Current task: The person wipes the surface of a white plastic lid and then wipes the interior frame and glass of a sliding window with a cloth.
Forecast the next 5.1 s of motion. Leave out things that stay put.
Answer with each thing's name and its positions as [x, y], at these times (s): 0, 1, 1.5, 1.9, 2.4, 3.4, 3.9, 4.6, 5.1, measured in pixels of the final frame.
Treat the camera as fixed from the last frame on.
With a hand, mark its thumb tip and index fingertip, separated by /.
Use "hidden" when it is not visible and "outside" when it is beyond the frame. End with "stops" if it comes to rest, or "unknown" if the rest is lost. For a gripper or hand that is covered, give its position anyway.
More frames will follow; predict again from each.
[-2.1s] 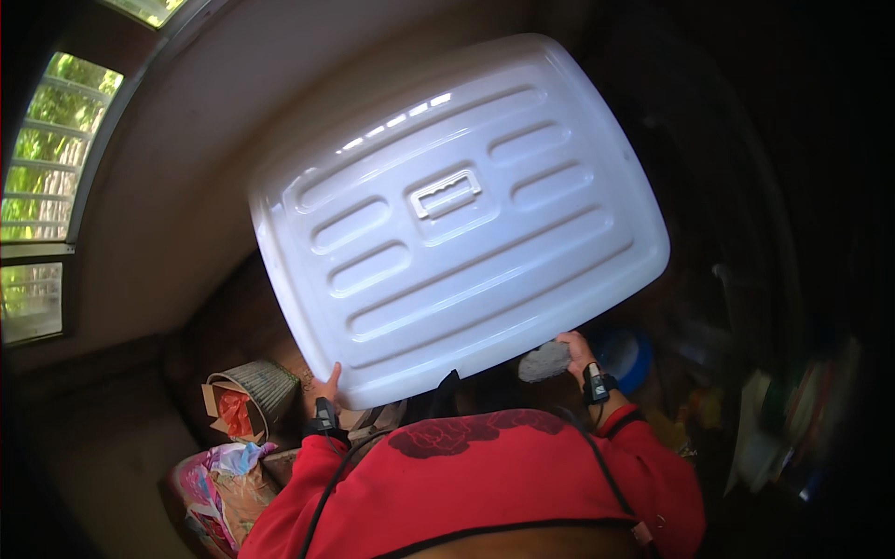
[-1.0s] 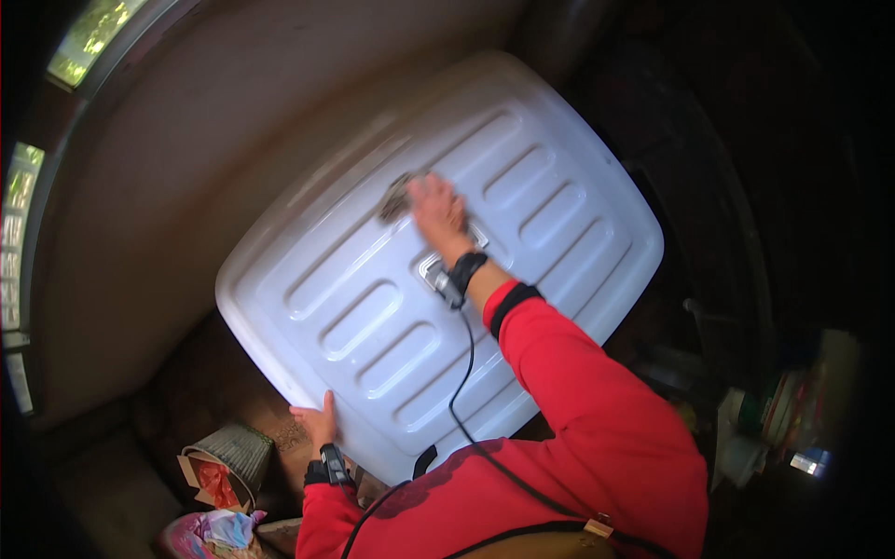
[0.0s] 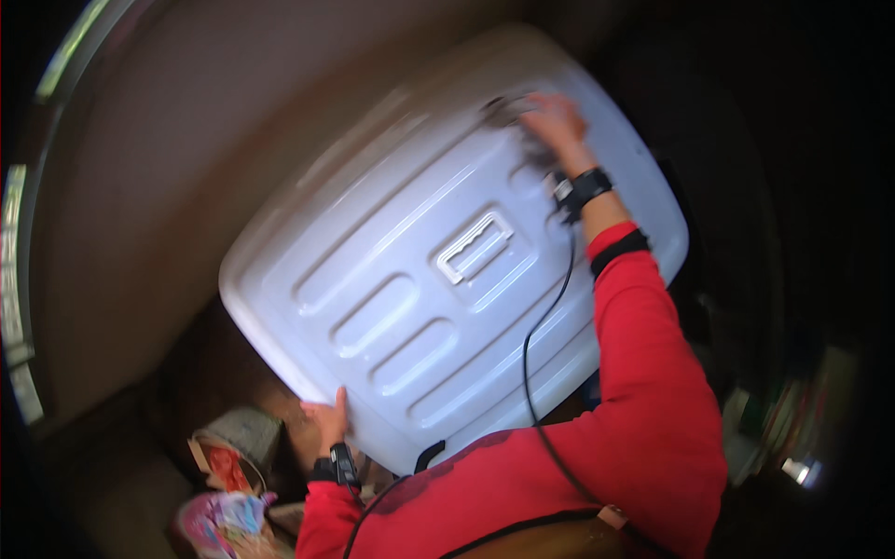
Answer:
gray cleaning cloth: [520, 123] [281, 280] [436, 429] [270, 231] [294, 292] [384, 389] [149, 340] [43, 115] [47, 202]
left hand: [344, 388]/[300, 397] [346, 402]/[343, 391] [275, 418]/[280, 424] [295, 451]/[298, 452] [288, 450]/[292, 449] [301, 466]/[304, 470] [174, 358]/[170, 332] [93, 364]/[87, 355] [53, 367]/[43, 366]
right hand: [523, 123]/[528, 105] [276, 302]/[266, 281] [430, 411]/[434, 389] [254, 245]/[255, 226] [290, 327]/[290, 318] [369, 415]/[369, 407] [151, 346]/[146, 324] [38, 131]/[51, 119] [44, 204]/[43, 184]

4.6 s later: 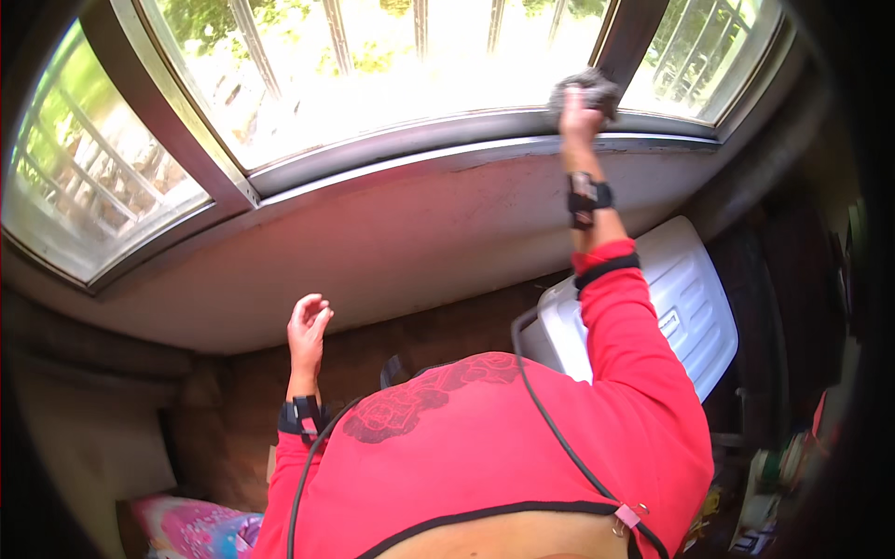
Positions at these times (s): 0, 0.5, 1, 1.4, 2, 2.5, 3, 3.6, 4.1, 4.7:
gray cleaning cloth: [585, 95] [471, 123] [367, 153] [360, 193] [434, 204] [417, 207] [398, 270] [366, 226] [475, 221] [523, 284]
left hand: [324, 307]/[318, 292] [221, 264]/[204, 249] [254, 192]/[243, 183] [348, 211]/[336, 176] [417, 211]/[422, 209] [356, 195]/[364, 205] [367, 222]/[366, 215] [378, 226]/[373, 215] [424, 247]/[412, 226] [381, 274]/[382, 266]
right hand: [568, 93]/[568, 98] [477, 123]/[492, 109] [394, 162]/[396, 137] [379, 214]/[361, 162] [456, 199]/[455, 184] [493, 197]/[486, 187] [467, 272]/[460, 264] [414, 277]/[410, 276] [465, 229]/[456, 204] [497, 250]/[499, 234]

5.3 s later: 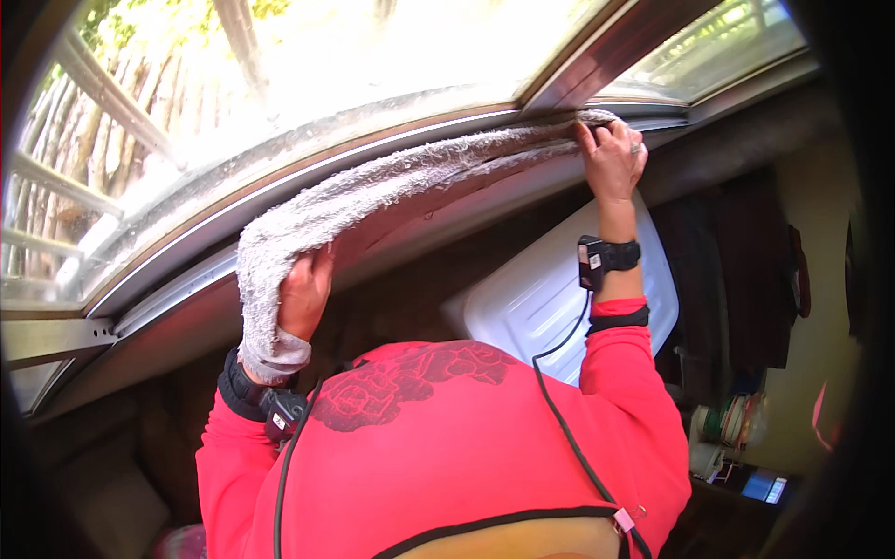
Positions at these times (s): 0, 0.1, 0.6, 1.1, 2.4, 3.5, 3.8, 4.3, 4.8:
gray cleaning cloth: [385, 182] [375, 191] [294, 227] [174, 282] [354, 214] [319, 229] [464, 120] [424, 101] [414, 110]
left hand: [328, 236]/[323, 214] [335, 245]/[323, 220] [219, 300]/[193, 279] [150, 326]/[137, 311] [299, 278]/[273, 274] [348, 276]/[295, 259] [512, 139]/[467, 123] [363, 145]/[315, 130] [419, 155]/[371, 148]
right hand: [577, 129]/[596, 134] [570, 132]/[589, 140] [356, 232]/[398, 213] [229, 296]/[220, 275] [509, 177]/[535, 166] [429, 210]/[444, 199] [573, 97]/[587, 106] [517, 96]/[546, 95] [534, 79]/[538, 72]

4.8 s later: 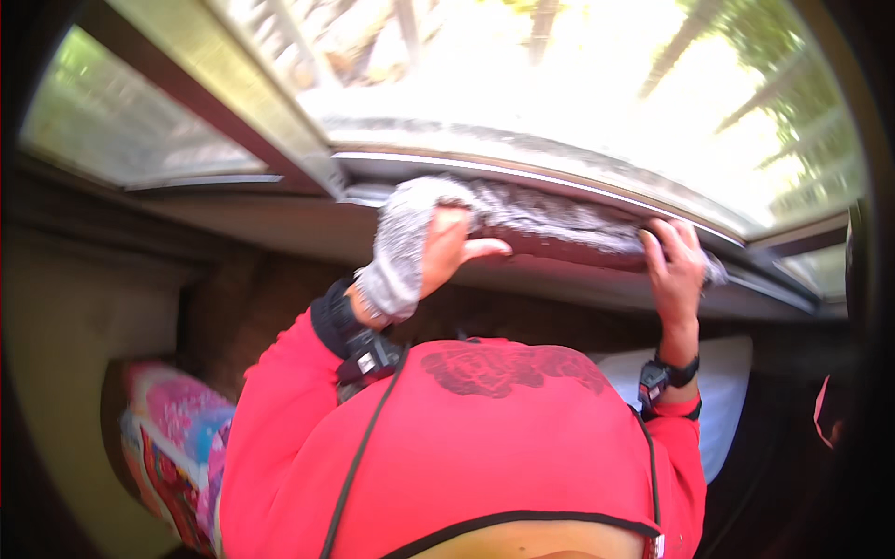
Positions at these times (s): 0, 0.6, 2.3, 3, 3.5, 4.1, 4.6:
gray cleaning cloth: [503, 212] [553, 210] [567, 226] [388, 211] [576, 240] [375, 227] [546, 251]
left hand: [487, 255]/[445, 229] [448, 206]/[447, 181] [564, 268]/[556, 237] [372, 253]/[364, 199] [582, 306]/[575, 267] [352, 253]/[340, 204] [559, 327]/[587, 265]
right hand: [643, 235]/[653, 228] [766, 238]/[795, 244] [672, 256]/[694, 267] [385, 269]/[434, 231] [710, 267]/[719, 265] [400, 271]/[429, 236] [621, 279]/[618, 257]

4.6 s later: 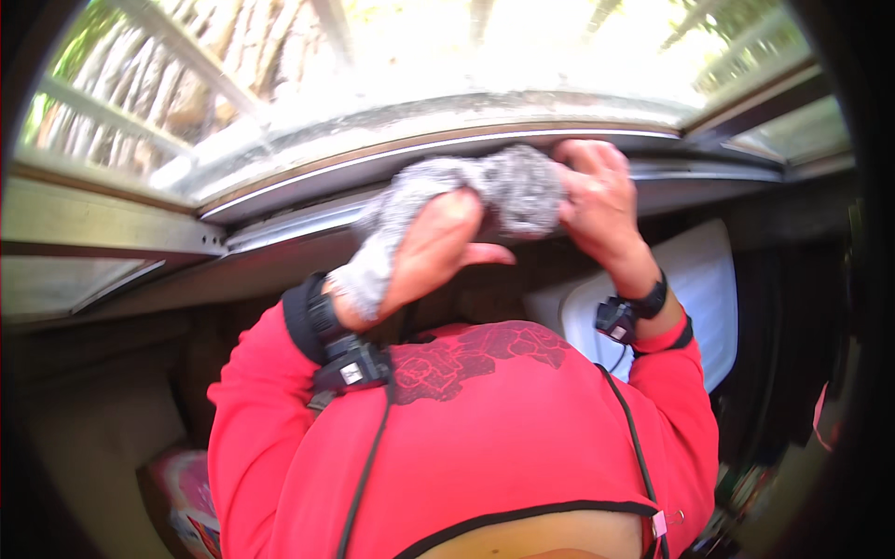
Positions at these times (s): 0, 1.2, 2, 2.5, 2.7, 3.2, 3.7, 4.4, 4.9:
gray cleaning cloth: [468, 189] [429, 192] [344, 182] [394, 157] [382, 194] [321, 331] [248, 305] [470, 165] [620, 137]
left hand: [508, 261]/[514, 187] [441, 267]/[384, 243] [343, 235]/[279, 232] [459, 248]/[382, 195] [384, 281]/[366, 212] [329, 366]/[319, 318] [207, 347]/[251, 245] [239, 283]/[247, 260] [149, 196]/[104, 201]
right hand: [560, 192]/[548, 171] [551, 195]/[565, 189] [650, 141]/[653, 137] [430, 186]/[452, 157] [375, 280]/[370, 231] [327, 311]/[281, 289] [278, 324]/[214, 292] [492, 191]/[487, 139] [544, 154]/[509, 122]

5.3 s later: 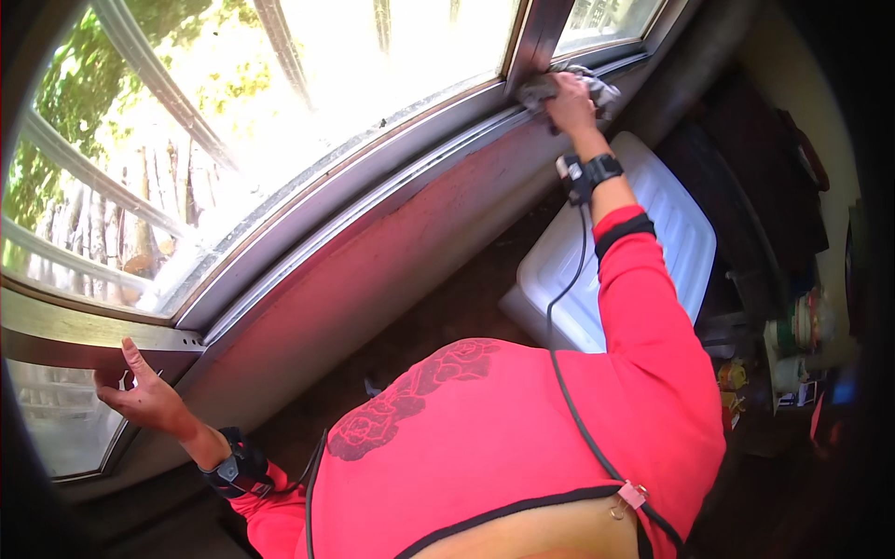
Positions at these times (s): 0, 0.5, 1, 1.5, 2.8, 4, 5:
gray cleaning cloth: [566, 92] [366, 76] [574, 85] [457, 236] [141, 533] [129, 511] [121, 481]
metal-framed sliding window pane: [63, 408] [56, 428] hidden hidden hidden hidden hidden
left hand: [126, 338]/[104, 364] [139, 327]/[104, 354] [137, 339]/[89, 358] [168, 521]/[129, 528] [130, 524]/[101, 511] outside outside
right hand: [545, 90]/[544, 74] [323, 136]/[293, 104] [611, 69]/[647, 48] [496, 179]/[525, 134] [148, 536]/[119, 534] [130, 521]/[117, 492] [135, 491]/[127, 477]

